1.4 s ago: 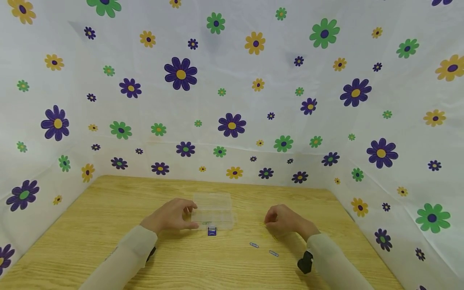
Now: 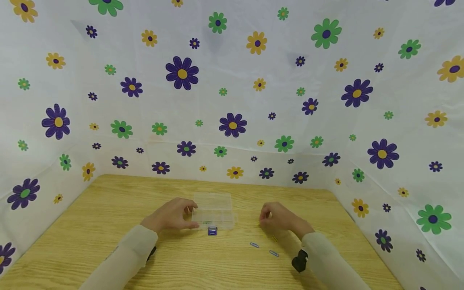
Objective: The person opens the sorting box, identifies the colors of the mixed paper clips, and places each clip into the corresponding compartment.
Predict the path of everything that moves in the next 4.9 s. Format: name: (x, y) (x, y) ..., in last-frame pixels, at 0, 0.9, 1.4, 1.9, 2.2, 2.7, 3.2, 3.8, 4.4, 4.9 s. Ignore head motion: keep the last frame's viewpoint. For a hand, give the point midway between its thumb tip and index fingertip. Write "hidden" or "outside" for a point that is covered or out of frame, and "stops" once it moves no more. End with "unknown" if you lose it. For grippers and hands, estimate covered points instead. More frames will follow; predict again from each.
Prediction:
yellow paper clip: (260, 225) (243, 219) (236, 218) (230, 218) (225, 220) (220, 223) stops
right hand: (261, 220) (246, 215) (239, 214) (232, 214) (228, 216) (223, 218) (223, 217) (232, 212) (248, 215) (263, 221)

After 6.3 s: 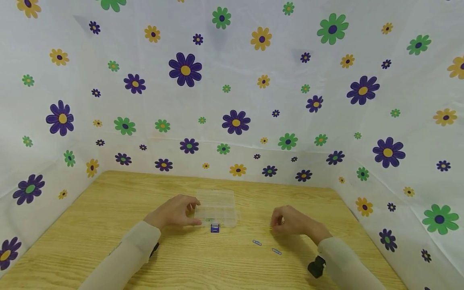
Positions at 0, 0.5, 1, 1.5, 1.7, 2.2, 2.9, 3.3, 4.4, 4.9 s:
yellow paper clip: (272, 229) (261, 222) (248, 219) (235, 216) (232, 216) (226, 218) (224, 220) hidden hidden hidden
right hand: (273, 225) (262, 218) (251, 216) (238, 212) (235, 213) (229, 214) (227, 215) (229, 213) (259, 220) (265, 225)

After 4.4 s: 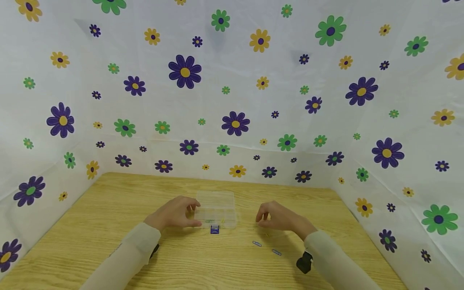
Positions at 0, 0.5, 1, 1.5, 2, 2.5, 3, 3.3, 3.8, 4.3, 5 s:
yellow paper clip: hidden hidden hidden hidden (265, 234) (263, 234) (259, 229) (257, 227) (252, 224) (248, 223) (245, 222)
right hand: (259, 220) (265, 226) (267, 230) (267, 229) (266, 230) (265, 229) (260, 225) (259, 223) (254, 222) (251, 220) (247, 219)

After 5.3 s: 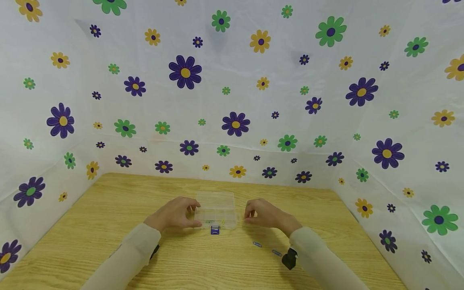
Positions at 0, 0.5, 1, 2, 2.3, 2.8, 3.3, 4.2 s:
yellow paper clip: (243, 222) (241, 220) (236, 219) (223, 219) (221, 221) (222, 222) hidden hidden
right hand: (246, 219) (243, 218) (238, 217) (226, 216) (224, 217) (224, 216) (239, 216) (257, 236)

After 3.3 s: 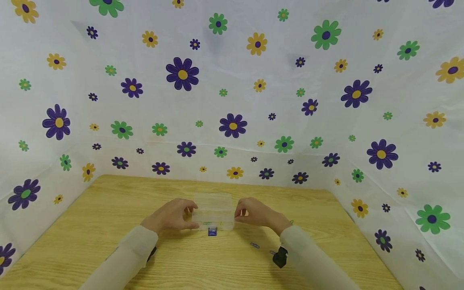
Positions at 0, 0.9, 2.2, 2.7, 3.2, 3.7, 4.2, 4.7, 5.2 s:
blue paper clip: (254, 245) (254, 245) (253, 241) (244, 229) (237, 222) (233, 221) stops
right hand: (237, 217) (255, 237) (256, 235) (247, 225) (241, 220) (236, 219) (235, 218) (235, 219) (245, 220)

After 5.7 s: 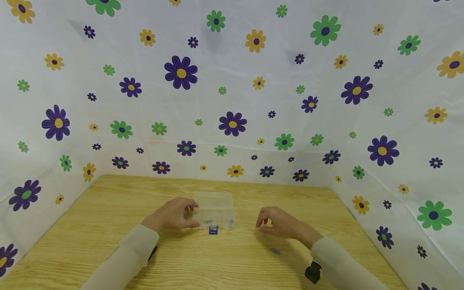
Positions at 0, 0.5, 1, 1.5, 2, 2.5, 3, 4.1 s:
blue paper clip: (276, 251) (276, 251) (274, 251) (274, 252) (271, 250) (262, 237) (250, 223) (232, 220)
right hand: (258, 226) (269, 238) (272, 248) (275, 248) (274, 247) (264, 234) (252, 222) (235, 217)

